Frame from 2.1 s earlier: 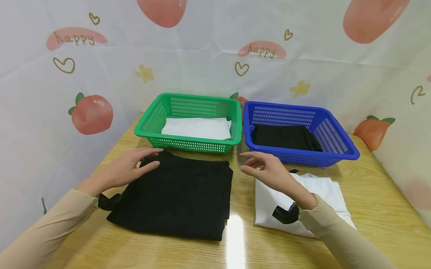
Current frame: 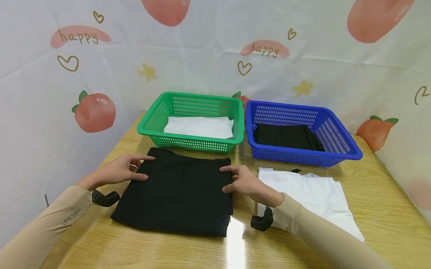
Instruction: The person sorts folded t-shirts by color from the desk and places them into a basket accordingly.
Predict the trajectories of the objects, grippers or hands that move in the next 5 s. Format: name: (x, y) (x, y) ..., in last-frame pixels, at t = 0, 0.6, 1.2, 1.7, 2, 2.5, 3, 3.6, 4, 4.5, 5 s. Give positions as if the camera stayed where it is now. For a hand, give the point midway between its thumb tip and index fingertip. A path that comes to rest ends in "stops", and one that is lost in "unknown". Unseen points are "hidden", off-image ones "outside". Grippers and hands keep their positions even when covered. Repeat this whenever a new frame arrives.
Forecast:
folded black t-shirt: (181, 193) (182, 192) (185, 187) (193, 178) (202, 170) (226, 151) (256, 130) (291, 111) (302, 118) (299, 132) (298, 134)
left hand: (148, 170) (147, 169) (146, 165) (149, 159) (154, 152) (177, 133) (205, 114) (244, 92) (262, 96) (267, 113) (275, 123)
right hand: (219, 182) (221, 179) (225, 171) (236, 164) (246, 156) (272, 136) (304, 113) (341, 93) (343, 102) (331, 121) (335, 121)

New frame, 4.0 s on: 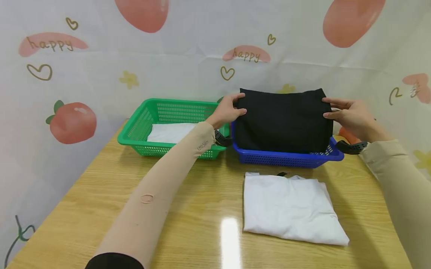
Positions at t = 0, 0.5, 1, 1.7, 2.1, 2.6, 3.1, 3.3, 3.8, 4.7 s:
folded black t-shirt: (284, 122) (282, 135) stops
folded white t-shirt: (290, 208) (290, 208) (290, 208) (290, 208) (290, 208) (290, 208) (290, 208) (290, 208) (290, 208) (274, 203)
left hand: (245, 101) (250, 117) (257, 128) (241, 173) (244, 191) (247, 192) (247, 190) (252, 192) (255, 192) (240, 189)
right hand: (322, 104) (313, 123) (315, 124) (323, 169) (318, 183) (322, 188) (324, 192) (324, 194) (322, 197) (303, 192)

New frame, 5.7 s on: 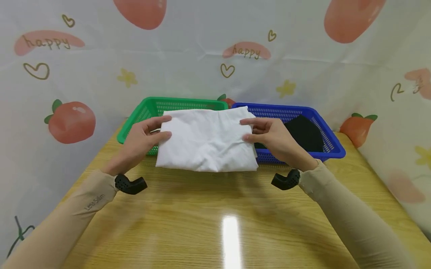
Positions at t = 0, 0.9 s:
folded white t-shirt: (207, 140) (182, 121)
left hand: (168, 125) (149, 103)
right hand: (241, 131) (208, 113)

